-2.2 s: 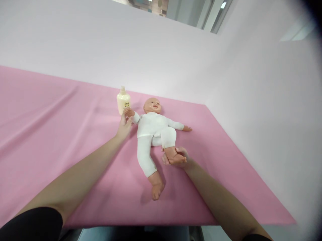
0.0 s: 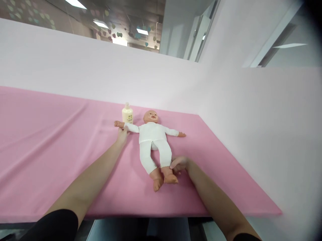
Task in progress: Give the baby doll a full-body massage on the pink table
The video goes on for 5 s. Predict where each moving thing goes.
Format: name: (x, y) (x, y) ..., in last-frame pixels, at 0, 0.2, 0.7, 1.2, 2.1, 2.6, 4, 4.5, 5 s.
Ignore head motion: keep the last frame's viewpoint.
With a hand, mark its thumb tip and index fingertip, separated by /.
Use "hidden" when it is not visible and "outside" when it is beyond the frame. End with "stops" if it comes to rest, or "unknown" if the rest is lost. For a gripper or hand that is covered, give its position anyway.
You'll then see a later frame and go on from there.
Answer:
left hand: (127, 125)/(125, 122) (125, 126)/(126, 123) (132, 131)/(139, 132) (139, 143)/(146, 146) (147, 165)/(157, 167) (148, 170)/(157, 170) (148, 170)/(156, 173) (148, 169)/(152, 174) (147, 169)/(150, 174)
right hand: (169, 168)/(166, 170) (169, 171)/(166, 173) (166, 174)/(165, 180) (168, 160)/(168, 163) (181, 131)/(178, 131) (182, 131)/(176, 130) (182, 131)/(176, 129) (179, 130)/(177, 129) (178, 130)/(178, 128)

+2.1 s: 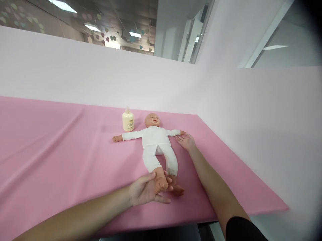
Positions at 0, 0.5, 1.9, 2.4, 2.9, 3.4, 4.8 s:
left hand: (157, 172)/(167, 173) (158, 177)/(168, 177) (158, 177)/(166, 179) (158, 176)/(162, 181) (156, 176)/(159, 181) (156, 172)/(158, 183) (150, 150)/(150, 166)
right hand: (184, 133)/(180, 132) (184, 132)/(179, 132) (184, 132)/(179, 131) (181, 132)/(179, 130) (181, 132)/(181, 130) (179, 132)/(182, 127) (169, 138)/(168, 131)

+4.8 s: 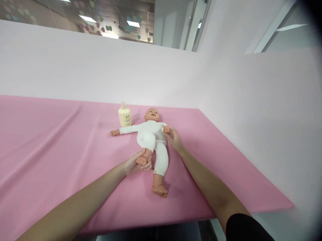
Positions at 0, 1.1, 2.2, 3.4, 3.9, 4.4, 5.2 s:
left hand: (146, 148)/(145, 164) (137, 148)/(141, 164) (144, 168)/(151, 176) (141, 140)/(146, 151) (143, 170)/(150, 177) (142, 148)/(144, 163) (148, 146)/(147, 161)
right hand: (166, 134)/(166, 126) (175, 127)/(178, 121) (173, 129)/(176, 121) (165, 138)/(160, 132) (177, 128)/(182, 121) (181, 127)/(185, 123) (164, 138)/(162, 132)

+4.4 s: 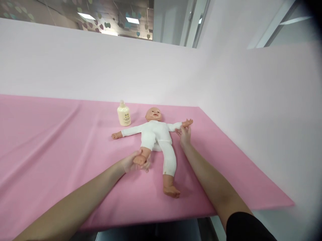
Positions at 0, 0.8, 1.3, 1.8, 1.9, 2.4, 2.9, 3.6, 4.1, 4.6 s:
left hand: (141, 146)/(143, 161) (147, 144)/(147, 160) (149, 172)/(153, 179) unknown
right hand: (181, 125)/(185, 121) (164, 136)/(161, 131) (175, 126)/(179, 120) (175, 126)/(179, 121) (169, 130)/(171, 122) (163, 137)/(159, 131) (181, 124)/(186, 120) (163, 135)/(163, 127) (162, 136)/(160, 129) (184, 124)/(187, 121)

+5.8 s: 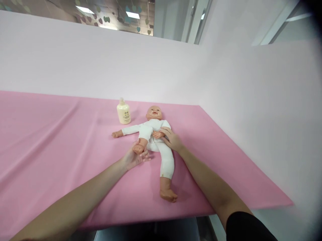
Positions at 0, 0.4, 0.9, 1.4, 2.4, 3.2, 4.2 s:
left hand: (141, 138)/(142, 151) (139, 166)/(146, 169) (133, 157)/(140, 168) (138, 141)/(139, 154) (136, 165)/(142, 171) (140, 138)/(143, 151) (138, 149)/(142, 163)
right hand: (162, 137)/(159, 130) (177, 123)/(181, 118) (181, 123)/(184, 119) (162, 137)/(158, 132) (187, 125)/(190, 122) (162, 139)/(157, 134) (182, 122)/(186, 118)

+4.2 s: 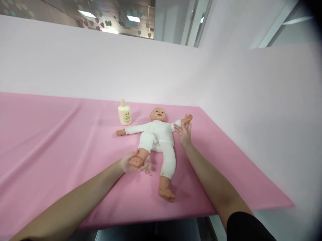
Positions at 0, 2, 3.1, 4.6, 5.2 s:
left hand: (139, 150)/(143, 163) (138, 138)/(141, 153) (141, 171)/(149, 177) (149, 164)/(153, 166) (152, 191)/(156, 187)
right hand: (182, 123)/(186, 119) (174, 128)/(176, 120) (190, 125)/(191, 123) (164, 138)/(163, 131) (169, 131)/(171, 125)

